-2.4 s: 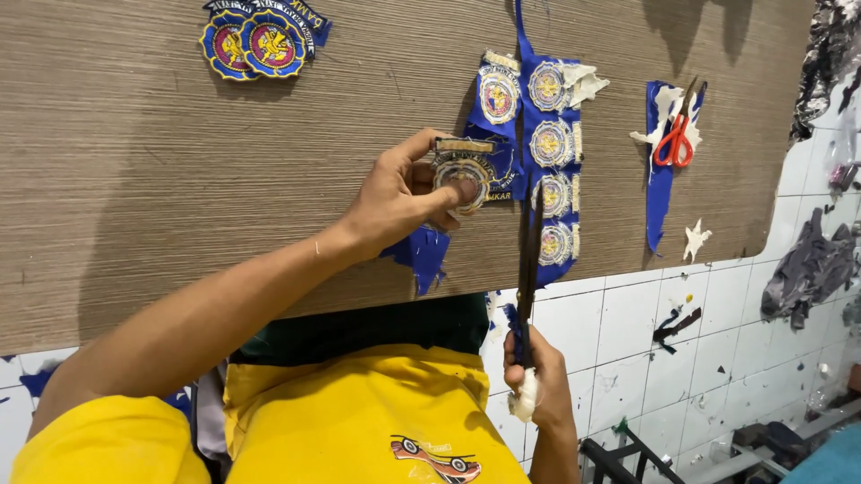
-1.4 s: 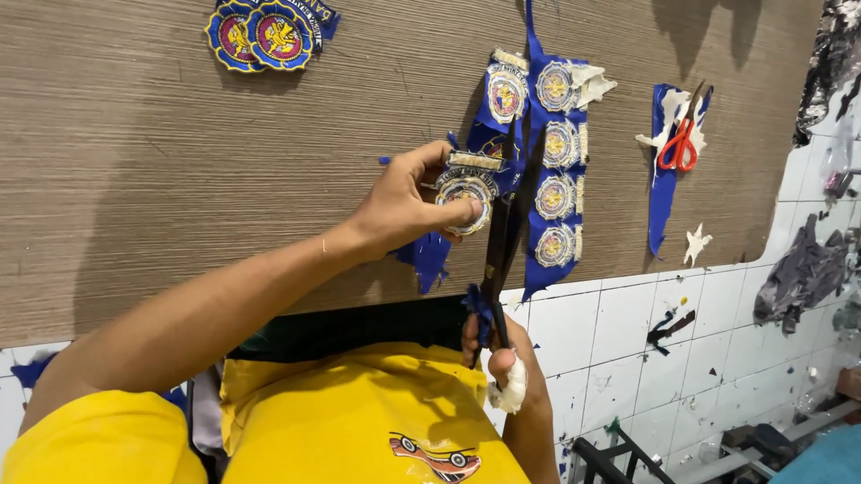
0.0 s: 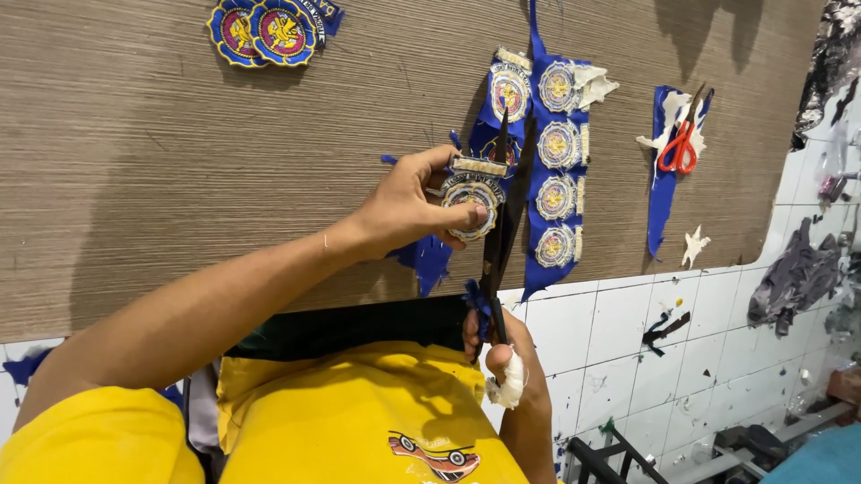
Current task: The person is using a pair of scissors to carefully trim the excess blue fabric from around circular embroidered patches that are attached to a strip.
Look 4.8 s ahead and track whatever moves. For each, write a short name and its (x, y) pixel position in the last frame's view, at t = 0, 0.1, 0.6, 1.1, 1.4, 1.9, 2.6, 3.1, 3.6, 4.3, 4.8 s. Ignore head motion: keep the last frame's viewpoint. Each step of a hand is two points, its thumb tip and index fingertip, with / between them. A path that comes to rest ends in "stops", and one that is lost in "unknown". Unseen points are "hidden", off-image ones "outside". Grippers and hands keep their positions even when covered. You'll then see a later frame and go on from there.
large black tailor scissors: (495, 253) (495, 253) (497, 254) (496, 255) (495, 253) (491, 252) (491, 257) (490, 268) (491, 260) (491, 263) (488, 271)
round embroidered patch with text tab: (472, 200) (472, 201) (472, 201) (470, 200) (468, 204) (461, 212) (456, 212) (450, 220) (455, 221) (451, 223) (444, 230)
left hand: (487, 215)/(475, 190) (486, 216)/(474, 190) (486, 217)/(476, 190) (485, 215)/(478, 191) (488, 211)/(494, 190) (482, 206)/(474, 210) (482, 210)/(459, 217) (473, 220)/(467, 222) (479, 221)/(472, 225) (470, 219)/(441, 226) (462, 227)/(411, 200)
right hand: (507, 356)/(471, 335) (505, 354)/(472, 335) (506, 359)/(472, 331) (503, 355)/(476, 331) (501, 356)/(475, 334) (500, 356)/(471, 333) (498, 358)/(478, 337) (503, 364)/(486, 346) (502, 364)/(474, 338) (498, 362)/(482, 343) (507, 372)/(484, 351)

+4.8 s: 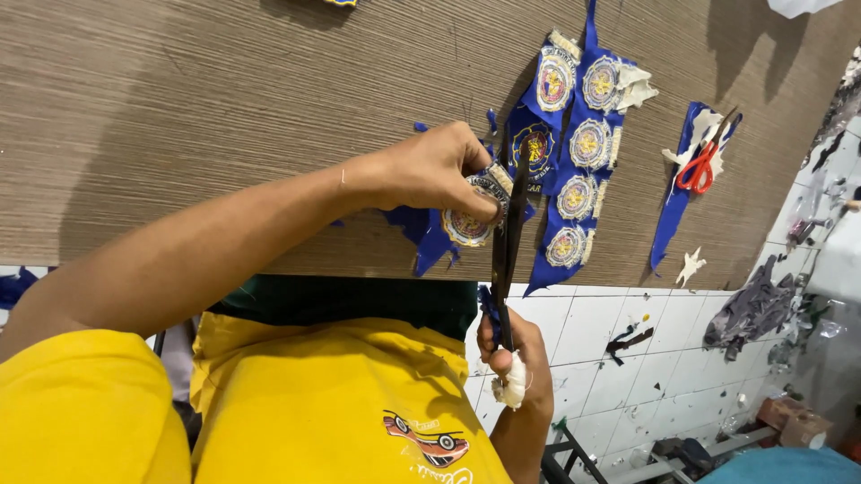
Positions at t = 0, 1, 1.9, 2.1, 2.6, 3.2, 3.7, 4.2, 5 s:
large black tailor scissors: (503, 261) (507, 256) (508, 255) (508, 255) (508, 254) (509, 250) (515, 245) (512, 262) (509, 261)
round embroidered patch with text tab: (474, 212) (485, 212) (486, 219) (485, 220) (486, 218) (488, 217) (491, 215) (500, 187) (493, 178)
left hand: (490, 212)/(446, 175) (505, 219)/(506, 197) (518, 197)/(499, 201) (517, 200)/(497, 202) (522, 197)/(507, 201) (514, 193)/(503, 197) (506, 187)/(521, 180) (510, 194)/(535, 152) (509, 196)/(504, 169)
right hand: (514, 365)/(484, 341) (503, 363)/(473, 340) (499, 354)/(472, 329) (500, 353)/(472, 331) (500, 353)/(473, 329) (494, 344)/(476, 325) (489, 333)/(473, 324) (500, 367)/(464, 325) (503, 367)/(477, 347)

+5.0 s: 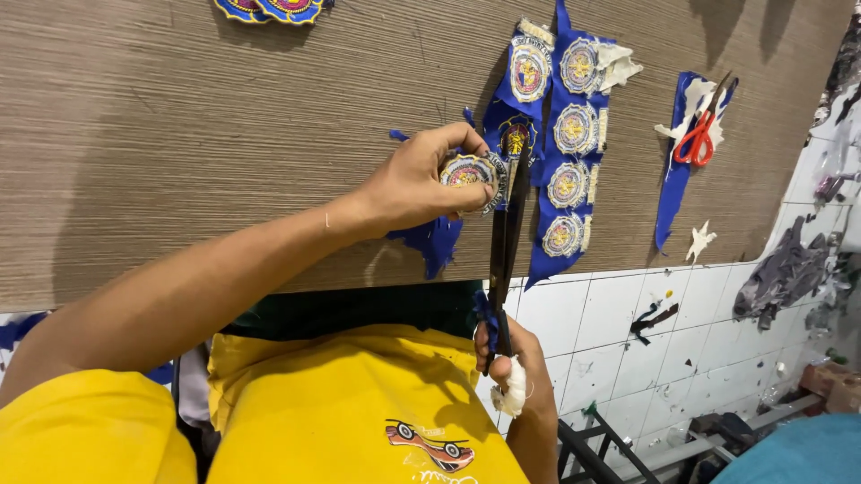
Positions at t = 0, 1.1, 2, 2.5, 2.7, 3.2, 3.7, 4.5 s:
large black tailor scissors: (503, 258) (493, 260) (493, 257) (494, 259) (495, 258) (568, 247) (556, 232) (664, 126)
round embroidered patch with text tab: (472, 179) (466, 179) (466, 178) (463, 182) (463, 182) (479, 188) (478, 185) (478, 205)
left hand: (490, 195)/(483, 168) (483, 206)/(480, 143) (476, 207)/(478, 134) (470, 216)/(486, 136) (469, 217)/(491, 136) (486, 194)/(512, 126) (493, 189)/(507, 166) (486, 195)/(504, 142)
right hand: (504, 367)/(480, 346) (496, 364)/(470, 336) (489, 362)/(475, 341) (499, 372)/(484, 345) (499, 375)/(482, 341) (531, 350)/(513, 308) (509, 325)/(509, 306) (520, 192)/(540, 210)

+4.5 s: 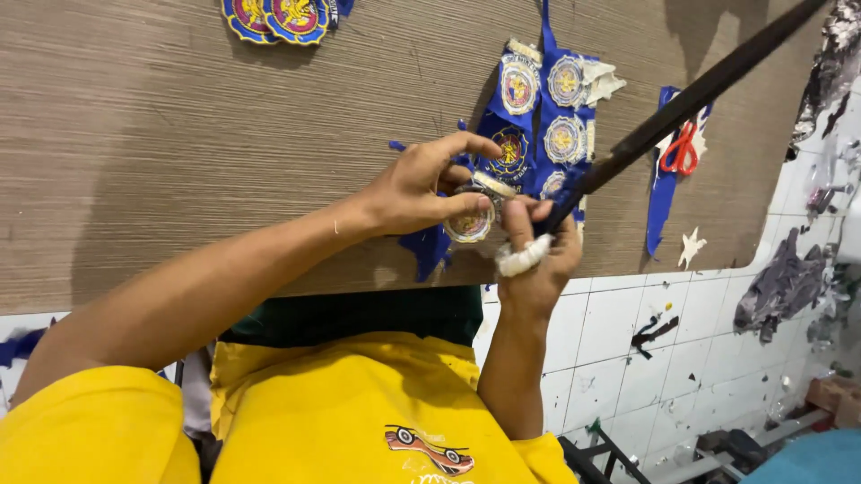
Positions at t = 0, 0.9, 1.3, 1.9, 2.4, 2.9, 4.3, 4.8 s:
large black tailor scissors: (646, 134) (655, 146) (644, 142) (550, 225) (530, 226) (520, 256) (557, 245) (545, 255)
round embroidered patch with text tab: (474, 211) (477, 215) (472, 209) (463, 192) (472, 189) (463, 193) (472, 195) (477, 188)
left hand: (481, 201)/(496, 152) (483, 199)/(496, 143) (489, 197)/(497, 145) (490, 173)/(497, 154) (485, 188)/(482, 126) (490, 198)/(492, 132) (497, 199)/(498, 155) (490, 175)/(491, 153)
right hand: (513, 198)/(533, 216) (505, 207)/(530, 224) (522, 252)/(531, 239) (503, 317)/(507, 303) (492, 335)/(497, 310) (501, 345)/(524, 331) (518, 319)/(534, 329) (510, 323)/(554, 345)

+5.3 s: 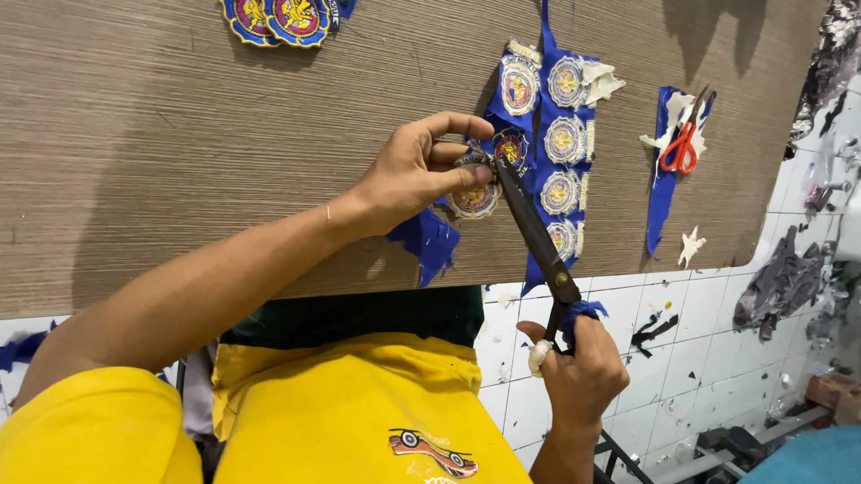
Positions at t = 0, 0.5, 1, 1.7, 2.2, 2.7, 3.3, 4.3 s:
large black tailor scissors: (549, 262) (548, 256) (648, 151) (715, 250) (543, 254) (557, 255) (553, 254) (543, 266)
round embroidered patch with text tab: (474, 190) (476, 185) (476, 227) (476, 212) (480, 184) (480, 191) (478, 194) (476, 185)
left hand: (489, 177)/(493, 136) (476, 158)/(494, 143) (489, 197)/(502, 189) (492, 183)/(498, 170) (477, 157)/(466, 131) (481, 161)/(480, 107) (480, 168)/(482, 92) (480, 152)/(470, 88)
right hand: (517, 324)/(570, 345) (520, 327)/(564, 340) (483, 220)/(518, 232) (588, 266)/(579, 285) (523, 317)/(545, 319) (557, 330)/(567, 332) (558, 321)/(570, 331) (529, 324)/(566, 344)

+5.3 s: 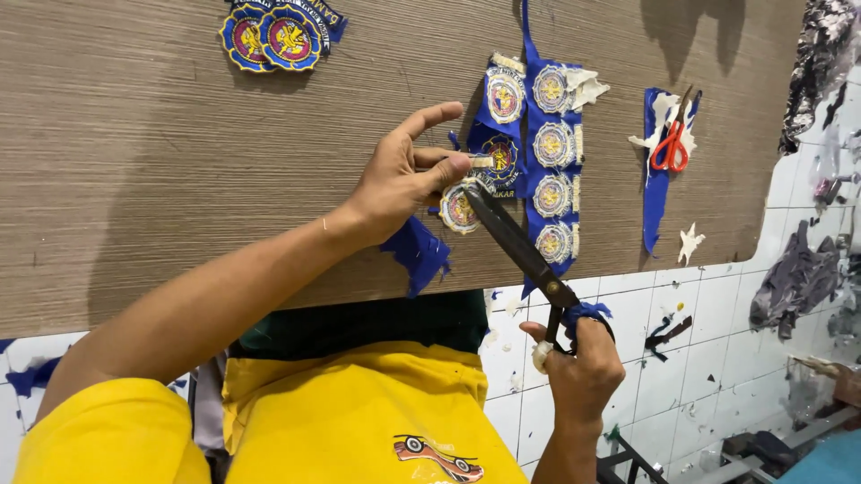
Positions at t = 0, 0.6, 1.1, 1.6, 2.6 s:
large black tailor scissors: (538, 272) (594, 221) (566, 172) (604, 180) (605, 182)
round embroidered patch with text tab: (463, 200) (474, 219) (479, 235) (498, 245) (498, 248)
left hand: (468, 162)/(463, 109) (475, 179)/(483, 163) (497, 227)/(500, 200) (485, 229)/(491, 214) (493, 206)/(487, 217)
right hand: (522, 323)/(569, 339) (503, 292)/(519, 297) (472, 251)/(494, 265) (492, 258)/(510, 273) (495, 259)/(512, 271)

